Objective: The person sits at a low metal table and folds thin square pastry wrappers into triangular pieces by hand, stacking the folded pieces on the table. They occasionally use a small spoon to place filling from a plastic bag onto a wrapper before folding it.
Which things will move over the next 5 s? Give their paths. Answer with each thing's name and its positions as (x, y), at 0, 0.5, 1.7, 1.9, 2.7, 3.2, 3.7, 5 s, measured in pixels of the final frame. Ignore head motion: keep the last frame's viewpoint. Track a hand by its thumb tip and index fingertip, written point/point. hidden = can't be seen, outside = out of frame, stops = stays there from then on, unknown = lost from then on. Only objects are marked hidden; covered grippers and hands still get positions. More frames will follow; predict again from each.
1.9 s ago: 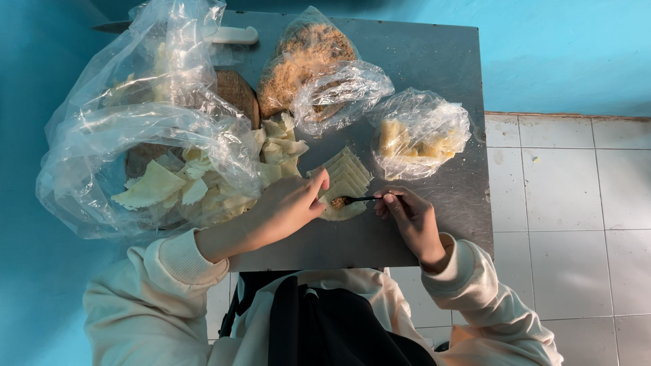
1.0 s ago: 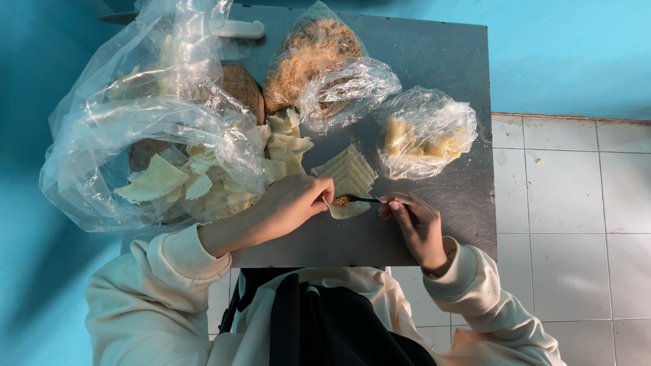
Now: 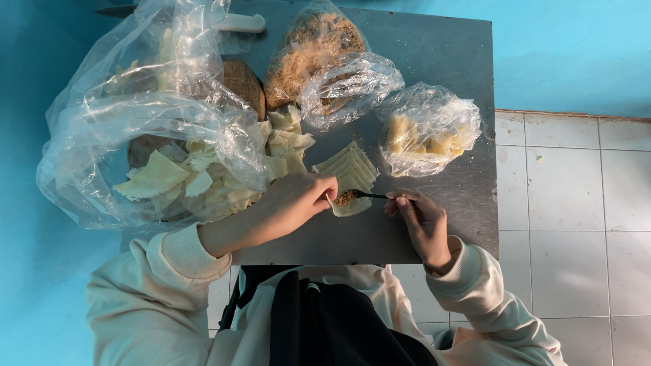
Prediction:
small black spoon: (372, 195) (370, 194) (346, 102) (339, 107) (344, 110) stops
left hand: (330, 204)/(324, 197) (331, 205)/(329, 192) (328, 209)/(335, 193) (328, 210)/(335, 196) (329, 207)/(334, 200) (331, 210)/(335, 202) (327, 211)/(333, 202) (326, 217)/(336, 203)
right hand: (402, 200)/(393, 194) (399, 196)/(390, 192) (363, 108)/(357, 102) (349, 120)/(344, 100) (378, 216)/(381, 199) (363, 214)/(370, 200) (351, 214)/(358, 198) (361, 223)/(353, 204)

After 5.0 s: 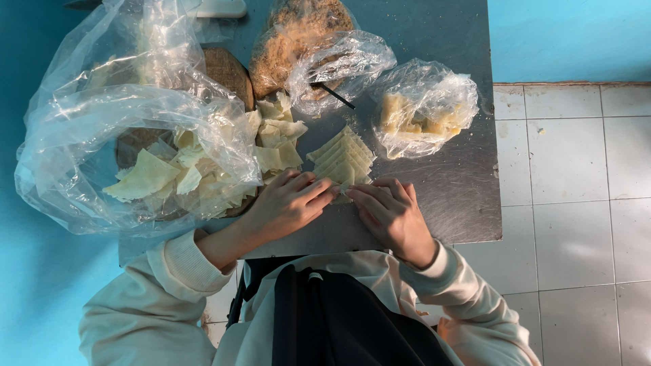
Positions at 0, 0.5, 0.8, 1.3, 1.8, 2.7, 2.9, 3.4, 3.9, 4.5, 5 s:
left hand: (324, 206)/(334, 190) (333, 214)/(332, 192) (334, 201)/(328, 195) (333, 195)/(329, 188) (329, 197)/(329, 190) (332, 187)/(328, 182) (332, 185)/(324, 182) (322, 189)/(334, 178) (328, 194)/(333, 182) (332, 191)/(334, 180) (325, 183)/(335, 173)
right hand: (361, 209)/(350, 191) (366, 208)/(352, 190) (354, 197)/(352, 186) (352, 194)/(354, 183) (360, 199)/(350, 186) (352, 188)/(355, 178) (352, 186)/(356, 173) (355, 187)/(349, 177) (355, 193)/(349, 177) (358, 186)/(350, 174) (356, 185)/(352, 175)

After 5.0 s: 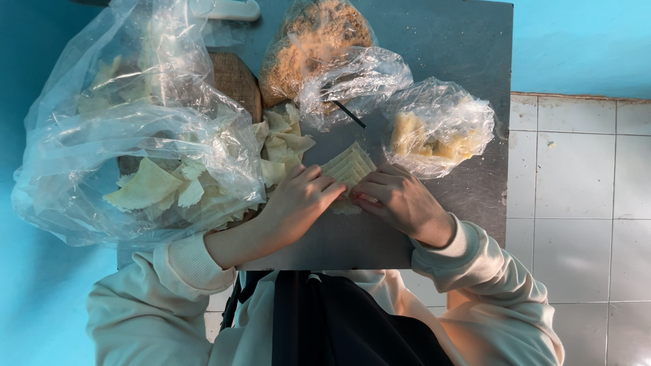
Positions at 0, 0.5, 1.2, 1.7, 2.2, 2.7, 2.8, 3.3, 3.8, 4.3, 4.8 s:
thin square pastry wrapper: (349, 188) (348, 185) (348, 185) (349, 183) (350, 180) (352, 179) (352, 179) (352, 177) (352, 173) (351, 169) (351, 164)
left hand: (328, 198)/(339, 189) (335, 203)/(339, 193) (336, 200)/(339, 188) (336, 195)/(340, 182) (330, 194)/(341, 178) (330, 193)/(343, 175) (328, 194)/(343, 176) (327, 193)/(344, 174) (332, 191)/(344, 169) (340, 186)/(344, 166) (341, 187)/(335, 158)
right hand: (359, 205)/(356, 193) (362, 200)/(355, 188) (359, 203)/(355, 191) (357, 199)/(356, 186) (360, 195)/(357, 181) (361, 194)/(356, 179) (361, 194)/(356, 178) (361, 191)/(357, 177) (363, 190)/(358, 173) (365, 185)/(358, 170) (366, 174)/(364, 158)

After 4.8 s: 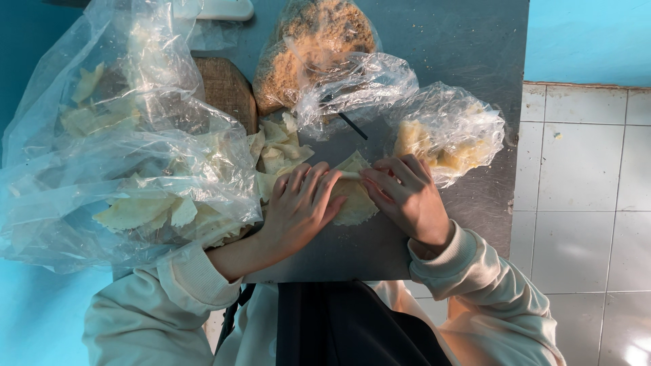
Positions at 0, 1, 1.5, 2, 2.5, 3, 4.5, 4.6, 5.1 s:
small black spoon: (351, 124) (351, 124) (351, 124) (351, 124) (351, 124) (351, 124) (378, 213) stops
thin square pastry wrapper: (351, 175) (386, 216) (421, 284) hidden hidden hidden hidden hidden hidden
left hand: (341, 198)/(335, 169) (341, 196)/(336, 166) (343, 200)/(349, 180) (338, 197)/(348, 184) (332, 217)/(345, 207) (310, 227)/(323, 213) (326, 217)/(314, 204) (326, 215)/(315, 206) (329, 215)/(322, 205)
right hand: (367, 185)/(365, 170) (408, 230)/(409, 215) (426, 282)/(416, 273) (407, 206)/(398, 198) (453, 348)/(435, 330) (361, 157)/(369, 124) (400, 224)/(393, 208) (400, 225)/(393, 210) (403, 229)/(395, 212)

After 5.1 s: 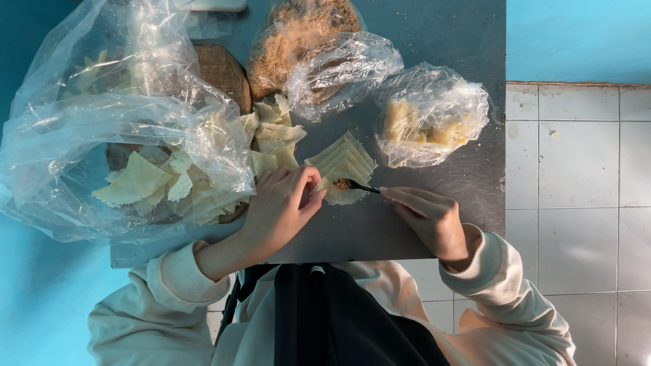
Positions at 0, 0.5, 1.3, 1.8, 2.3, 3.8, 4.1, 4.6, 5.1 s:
small black spoon: (368, 189) (366, 192) (365, 195) (366, 204) (359, 202) (338, 83) (340, 87) (354, 88) (369, 174)
left hand: (323, 194)/(316, 183) (317, 200)/(325, 184) (320, 197)/(322, 187) (320, 197)/(320, 191) (325, 199)/(324, 190) (298, 211)/(322, 189) (299, 210)/(322, 190) (298, 208)/(320, 190) (309, 201)/(319, 188)
right hand: (396, 206)/(387, 188) (395, 213)/(388, 197) (398, 220)/(390, 202) (395, 224)/(388, 208) (380, 225)/(378, 209) (359, 116)/(348, 88) (353, 104)/(351, 89) (368, 97)/(366, 86) (394, 186)/(392, 174)

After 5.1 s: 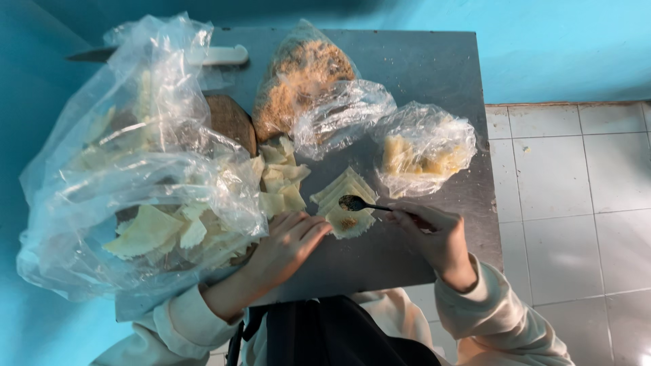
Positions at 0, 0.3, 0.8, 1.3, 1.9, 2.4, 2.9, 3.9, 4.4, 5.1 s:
small black spoon: (373, 206) (366, 225) (368, 226) (366, 230) (355, 143) (346, 128) (372, 139) (367, 228) (365, 230) (381, 205)
right hand: (397, 215)/(394, 204) (395, 236)/(389, 224) (399, 245)/(392, 233) (397, 250)/(390, 238) (381, 172)/(375, 152) (357, 137)/(355, 126) (394, 145)/(389, 138) (401, 246)/(389, 231) (396, 250)/(387, 236) (404, 220)/(406, 214)

